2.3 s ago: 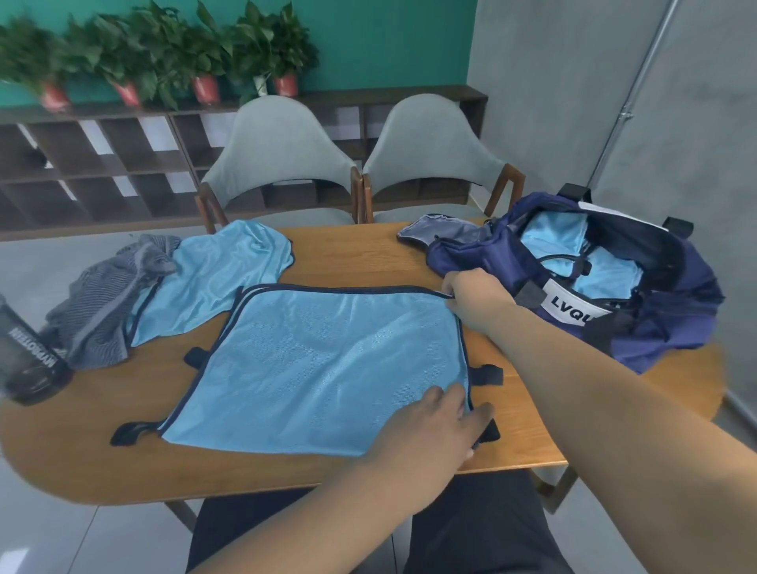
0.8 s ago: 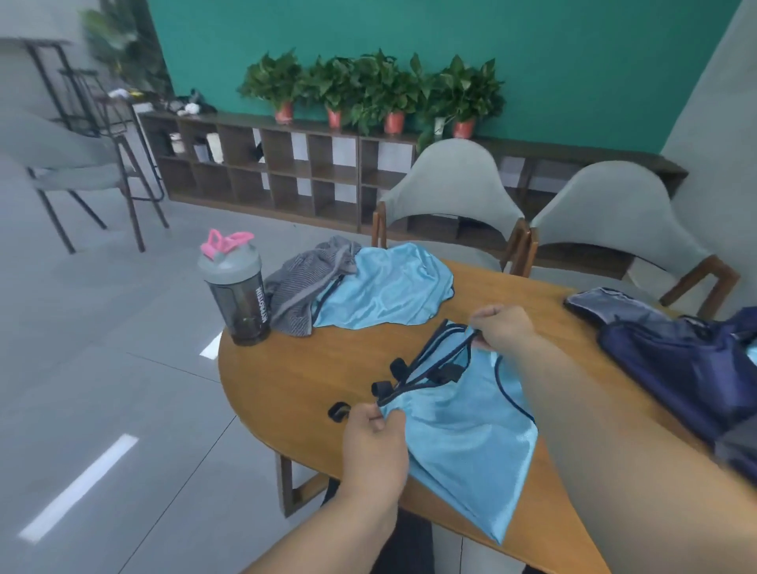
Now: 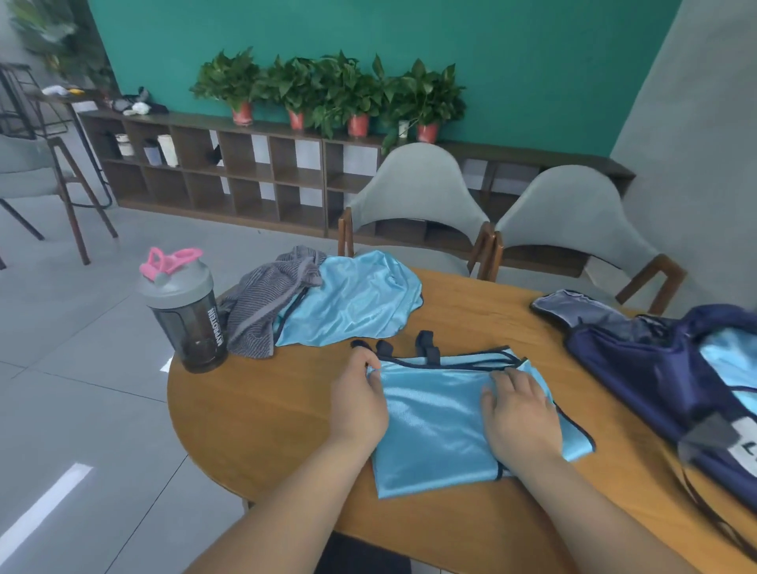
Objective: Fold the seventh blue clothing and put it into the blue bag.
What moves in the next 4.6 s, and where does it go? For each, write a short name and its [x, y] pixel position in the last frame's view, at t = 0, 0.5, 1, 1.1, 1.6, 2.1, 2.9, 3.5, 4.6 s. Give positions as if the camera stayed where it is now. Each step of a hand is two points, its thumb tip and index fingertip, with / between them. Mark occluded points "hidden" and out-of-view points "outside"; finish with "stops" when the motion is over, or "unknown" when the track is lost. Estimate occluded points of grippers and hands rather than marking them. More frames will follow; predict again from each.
light blue sports vest with dark trim: [455, 424] [450, 416] [447, 408] [458, 413] [488, 435] stops
left hand: [369, 373]/[379, 371] [372, 381]/[369, 356] [428, 395]/[409, 355] [437, 407]/[419, 360] [455, 400]/[444, 360] [457, 400]/[445, 357] [457, 398]/[445, 356] [451, 395]/[430, 351] [472, 416]/[464, 370]
right hand: [489, 388]/[496, 373] [516, 383]/[512, 359] [480, 389]/[480, 358] [488, 398]/[492, 364] [472, 366]/[486, 347] [482, 352]/[477, 331] [474, 339]/[474, 322] [469, 332]/[466, 324] [563, 392]/[565, 386]

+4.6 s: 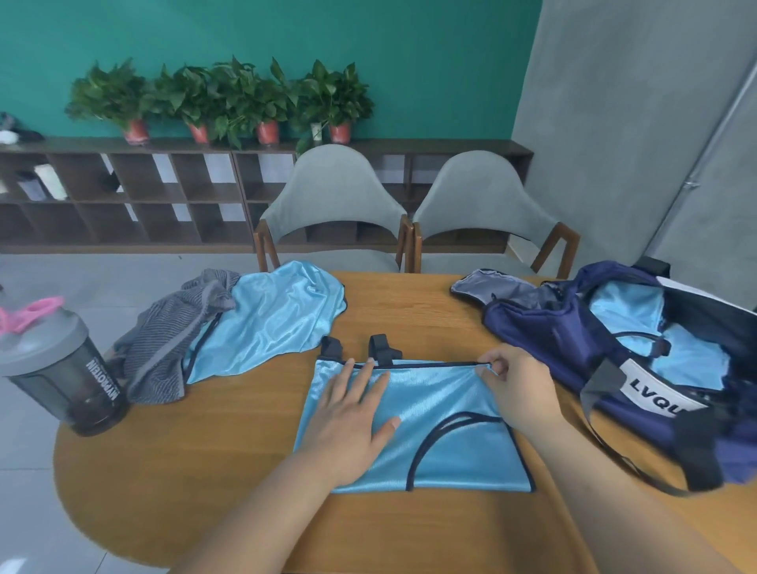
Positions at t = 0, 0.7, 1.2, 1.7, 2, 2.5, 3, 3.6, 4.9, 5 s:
light blue sports vest with dark trim: [414, 424] [403, 419] [404, 420] [407, 418] [391, 410] [392, 412] [395, 411] [402, 407] [380, 388] [383, 387]
left hand: [397, 413]/[386, 368] [405, 417]/[377, 368] [405, 456]/[390, 389] [421, 442]/[414, 377] [480, 467]/[468, 403] [524, 506]/[504, 461] [473, 517]/[487, 504] [490, 445]/[507, 430] [321, 438]/[328, 424] [330, 441]/[339, 429]
right hand: [480, 369]/[480, 364] [425, 411]/[427, 380] [429, 416]/[431, 374] [483, 379]/[471, 360] [489, 382]/[479, 362] [483, 387]/[491, 379] [486, 380]/[494, 370] [492, 347]/[501, 342] [341, 396]/[341, 353] [345, 403]/[338, 357]

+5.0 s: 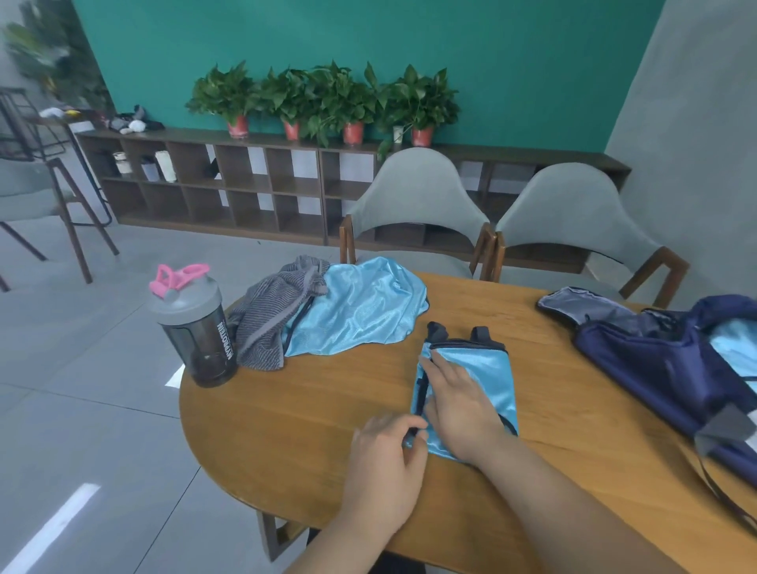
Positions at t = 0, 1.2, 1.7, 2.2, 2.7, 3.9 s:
light blue sports vest with dark trim: [473, 391] [465, 399] [469, 397] [469, 391] [469, 389] [467, 406]
left hand: [421, 432]/[429, 423] [443, 411]/[442, 373] [450, 442]/[446, 417] [436, 436]/[442, 422] [440, 421]/[433, 409] [433, 374]/[431, 372]
right hand: [430, 399]/[425, 354] [496, 429]/[494, 385] [499, 462]/[496, 429] [505, 451]/[506, 434] [521, 434]/[513, 415] [504, 374]/[505, 385]

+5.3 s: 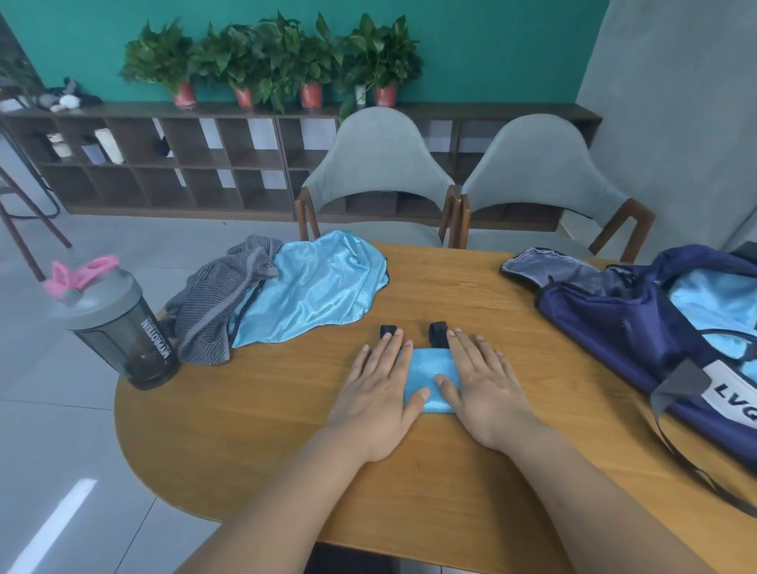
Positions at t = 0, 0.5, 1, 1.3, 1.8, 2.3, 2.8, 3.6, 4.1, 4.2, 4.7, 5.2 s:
light blue sports vest with dark trim: [428, 376] [424, 378] [457, 391] [449, 393] [462, 388] [545, 372] [687, 387] outside outside outside outside outside
left hand: [424, 383]/[407, 336] [415, 374]/[391, 327] [403, 366]/[388, 339] [407, 367]/[403, 354] [455, 361]/[442, 372] [536, 333]/[534, 337] [683, 345]/[671, 329] outside outside outside outside outside
right hand: [441, 371]/[455, 327] [425, 361]/[417, 337] [471, 362]/[484, 371] [482, 371]/[484, 382] [492, 369]/[488, 384] [582, 357]/[600, 343] [756, 376]/outside outside outside outside outside outside

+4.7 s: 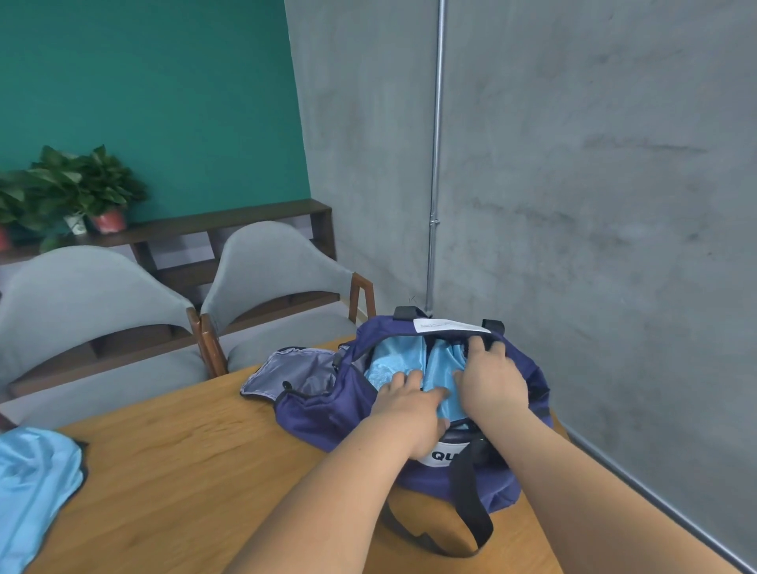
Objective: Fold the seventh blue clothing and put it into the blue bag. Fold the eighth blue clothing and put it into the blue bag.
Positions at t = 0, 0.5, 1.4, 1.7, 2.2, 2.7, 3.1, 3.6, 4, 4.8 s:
light blue sports vest with dark trim: [21, 491] [21, 491] [21, 491] [21, 491] [21, 491] [21, 491] [21, 491] [66, 491] [133, 475] [223, 438]
left hand: [447, 414]/[446, 384] [426, 395]/[423, 359] [433, 407]/[422, 375] [421, 409]/[412, 372] [338, 465]/[330, 413] outside/[167, 521] outside outside outside outside
right hand: [461, 370]/[475, 349] [435, 382]/[441, 353] [435, 393]/[446, 362] [431, 389]/[443, 358] [347, 425]/[360, 379] [219, 506]/[244, 449] outside/[104, 541] outside/[7, 569] outside outside

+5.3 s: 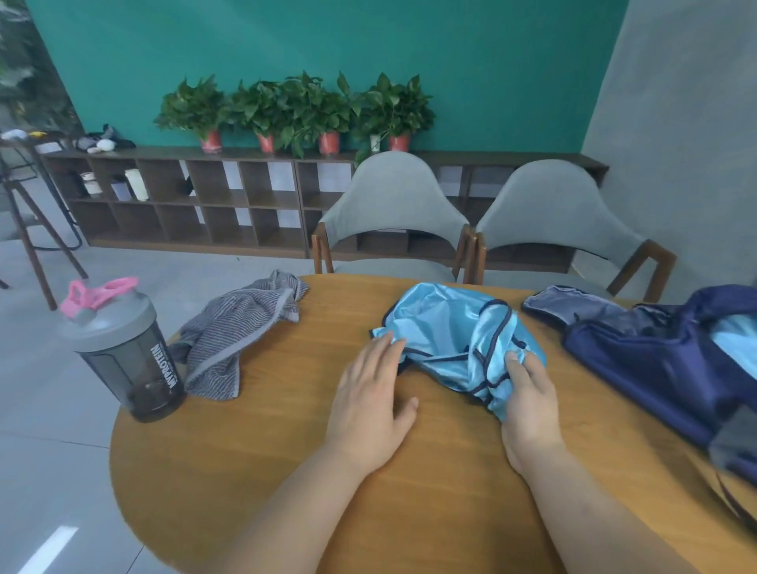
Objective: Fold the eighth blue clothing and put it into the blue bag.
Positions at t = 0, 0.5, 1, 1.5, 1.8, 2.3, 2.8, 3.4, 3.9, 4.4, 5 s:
light blue sports vest with dark trim: [459, 340] [433, 363] [409, 360] [431, 352] [474, 340] [467, 351] [495, 355] [486, 360] [512, 326] [485, 362] [500, 408]
left hand: [415, 392]/[401, 335] [347, 365]/[357, 358] [332, 365]/[341, 362] [390, 375]/[381, 359] [396, 368]/[396, 362] [396, 387]/[388, 337] [372, 363]/[380, 364] [383, 362]/[375, 347] [365, 347]/[354, 334] [427, 390]/[407, 354] [417, 376]/[402, 364]
right hand: [506, 355]/[505, 375] [498, 356]/[493, 386] [518, 382]/[497, 365] [485, 392]/[465, 378] [504, 358]/[500, 327] [478, 377]/[472, 376] [568, 303]/[559, 295] [456, 403]/[449, 388] [585, 221]/[569, 215] [515, 400]/[496, 369] [542, 370]/[562, 348]

